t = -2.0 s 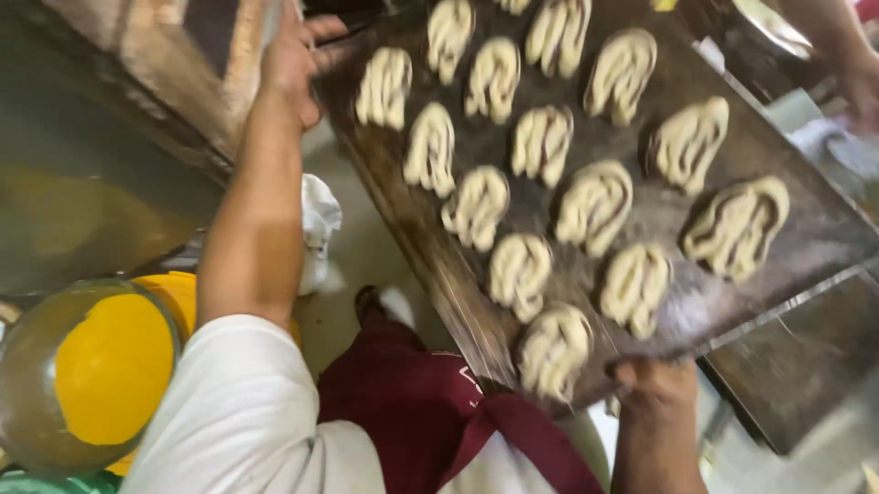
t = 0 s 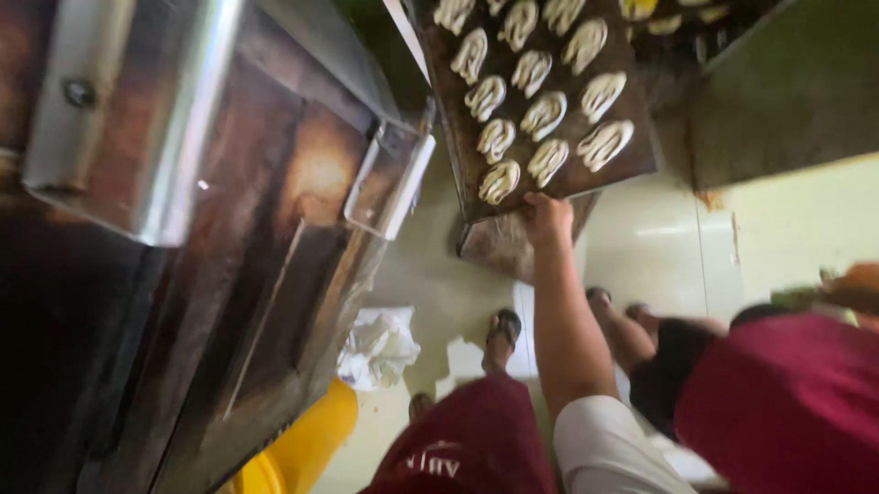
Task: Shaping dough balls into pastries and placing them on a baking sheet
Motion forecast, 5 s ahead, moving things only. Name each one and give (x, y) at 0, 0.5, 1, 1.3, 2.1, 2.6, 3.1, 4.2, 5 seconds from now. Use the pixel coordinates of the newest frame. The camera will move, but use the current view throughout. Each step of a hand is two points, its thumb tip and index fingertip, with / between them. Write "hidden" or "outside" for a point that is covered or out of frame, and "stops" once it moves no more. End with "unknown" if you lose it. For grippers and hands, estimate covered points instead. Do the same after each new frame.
folded dough pastry: hidden hidden (609, 480) (609, 480) (566, 338) (735, 146) (737, 135) hidden hidden
filled dough piece: hidden hidden hidden (755, 454) (755, 454) hidden hidden hidden (632, 327)
right hand: (526, 190)/(535, 181) (502, 154)/(509, 127) (367, 194)/(370, 168) (381, 118)/(393, 103) (565, 321)/(573, 312) (750, 115)/(737, 113) (756, 107)/(769, 117) unknown

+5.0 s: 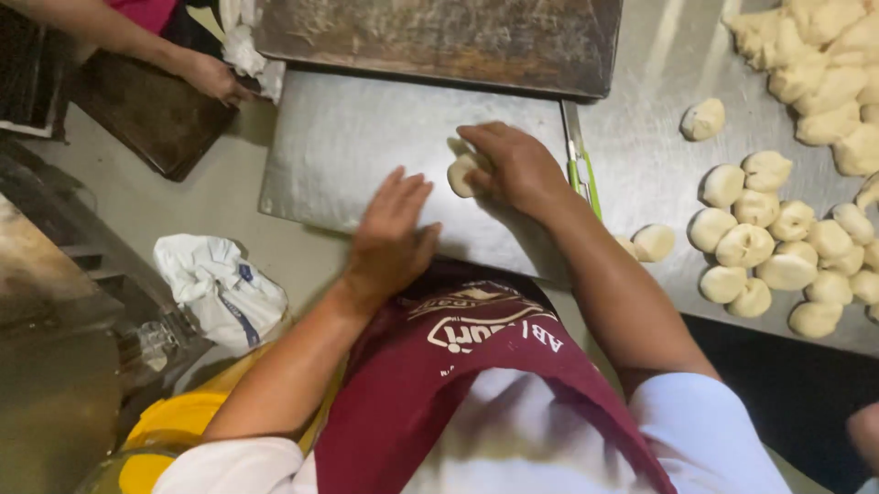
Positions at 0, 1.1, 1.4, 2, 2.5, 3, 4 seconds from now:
green utility knife: (578, 165) (571, 182) (494, 216) (487, 236) (501, 219) (557, 129) (572, 185)
filled dough piece: (466, 174) (469, 162) (464, 165) (462, 169) (468, 167) (464, 149) (448, 153)
left hand: (436, 224)/(431, 184) (493, 224)/(490, 151) (425, 196)/(422, 156) (444, 212)/(445, 178) (468, 181)/(463, 181) (465, 137)/(465, 141) (416, 183)/(417, 188)
right hand: (479, 175)/(472, 125) (558, 208)/(576, 186) (492, 251)/(499, 192) (499, 283)/(493, 228) (523, 256)/(511, 202) (526, 169)/(535, 131) (471, 191)/(480, 189)

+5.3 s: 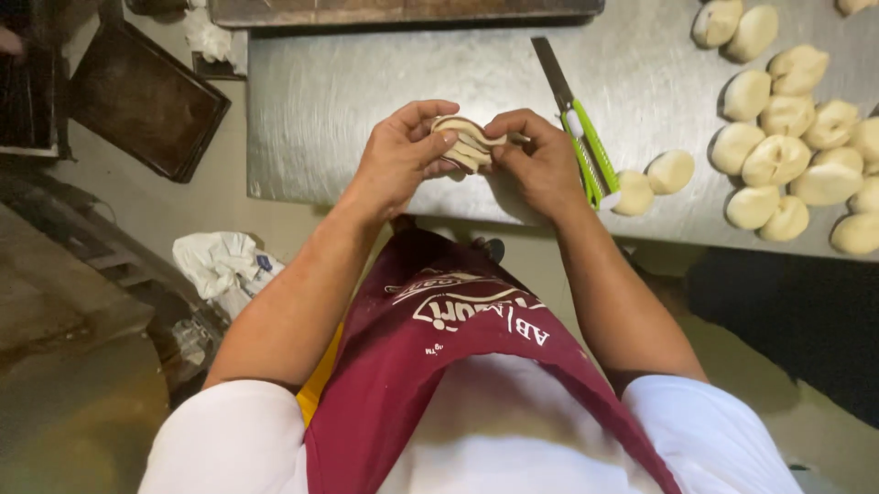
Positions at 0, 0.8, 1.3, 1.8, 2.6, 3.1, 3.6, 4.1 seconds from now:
green utility knife: (574, 123) (574, 123) (574, 123) (574, 123) (574, 123) (581, 106) (501, 170) (515, 186)
filled dough piece: (464, 143) outside outside hidden hidden hidden hidden hidden
filled dough piece: (670, 172) (670, 172) (670, 172) (672, 180) (475, 145) (490, 130) (491, 142) (485, 140)
right hand: (498, 153)/(488, 135) outside outside (663, 186)/(682, 155) (477, 106)/(484, 96) (582, 120)/(605, 88) (513, 226)/(514, 162) (519, 253)/(525, 192)

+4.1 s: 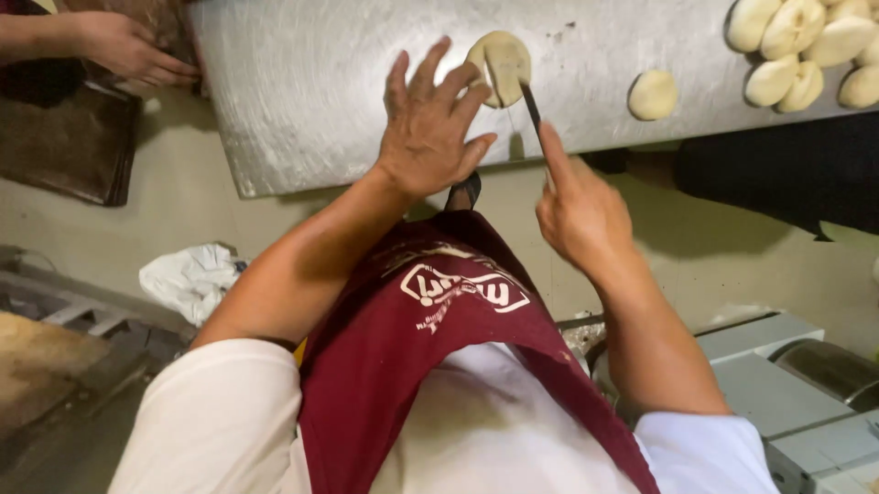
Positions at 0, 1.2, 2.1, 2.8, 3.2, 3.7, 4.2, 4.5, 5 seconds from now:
green utility knife: (536, 117) (620, 10) stops
filled dough piece: (497, 69) (511, 46) (555, 92) outside outside outside hidden hidden hidden
filled dough piece: (652, 95) (652, 95) (652, 95) (652, 95) (652, 95) (669, 94) (630, 48) (513, 44) (516, 48)
left hand: (496, 138)/(484, 94) (468, 92)/(469, 78) (516, 92)/(500, 76) outside unknown
right hand: (547, 190)/(542, 122) (532, 73)/(529, 65) (544, 84)/(540, 72) outside outside (662, 123)/(673, 79) (627, 68)/(644, 11) outside outside

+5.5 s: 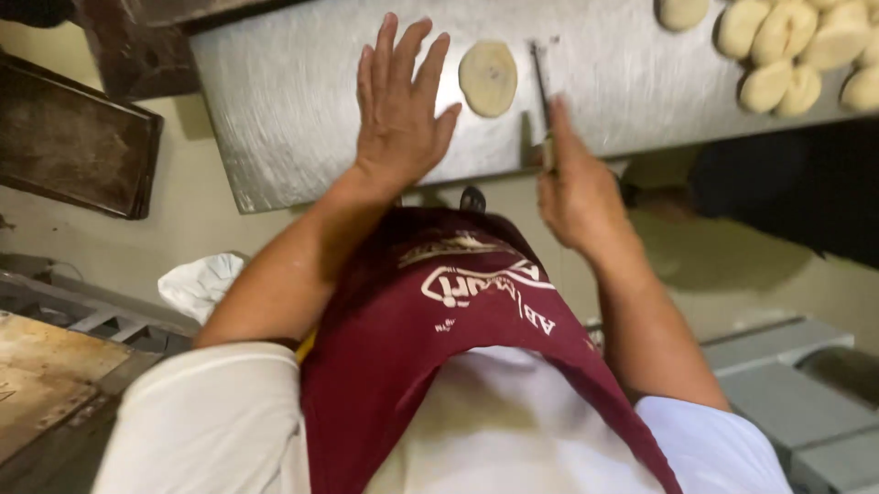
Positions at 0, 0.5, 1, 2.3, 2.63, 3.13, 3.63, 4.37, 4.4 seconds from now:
green utility knife: (547, 126) (490, 136) hidden (645, 59) stops
filled dough piece: (488, 78) (488, 84) (549, 40) (487, 64) (487, 59) (490, 88) (523, 99) outside outside
left hand: (455, 108)/(441, 39) (469, 149)/(472, 96) (553, 98)/(559, 68) (503, 138)/(479, 113) (471, 100)/(466, 102) (503, 148)/(480, 140) (514, 105)/(505, 93) outside outside
right hand: (546, 177)/(558, 95) (512, 202)/(503, 140) (553, 174)/(558, 110) (511, 125)/(521, 98) (528, 91)/(530, 79) (518, 74)/(516, 68) (536, 104)/(538, 91) outside outside

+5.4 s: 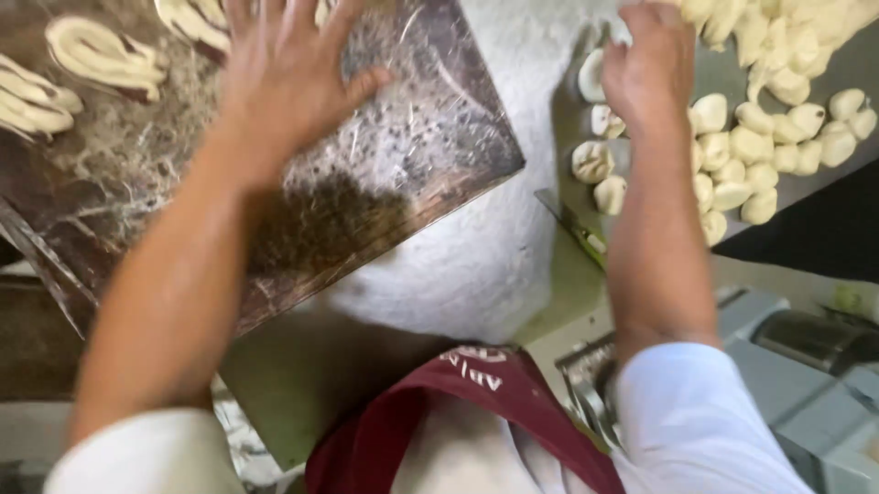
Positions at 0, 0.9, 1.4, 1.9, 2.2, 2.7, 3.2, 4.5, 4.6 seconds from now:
green utility knife: (582, 236) (582, 236) (589, 226) (540, 333) (496, 297) (526, 307) (598, 318) (626, 257) (626, 257)
filled dough piece: (597, 75) (487, 317) (508, 301) (508, 304) (501, 294) (507, 303) (517, 303) (500, 311) hidden
left hand: (406, 72)/outside (537, 326)/(524, 304) (550, 321)/(510, 274) (487, 339)/(479, 316) (503, 343)/(498, 310) (521, 334)/(507, 322) (504, 290)/(489, 306) (523, 333)/(479, 315) (511, 321)/(460, 289)
right hand: (599, 50)/(610, 19) (458, 290)/(451, 272) (595, 248)/(596, 227) (554, 363)/(548, 321) (519, 334)/(505, 301) (552, 344)/(534, 308) (596, 322)/(577, 281) unknown

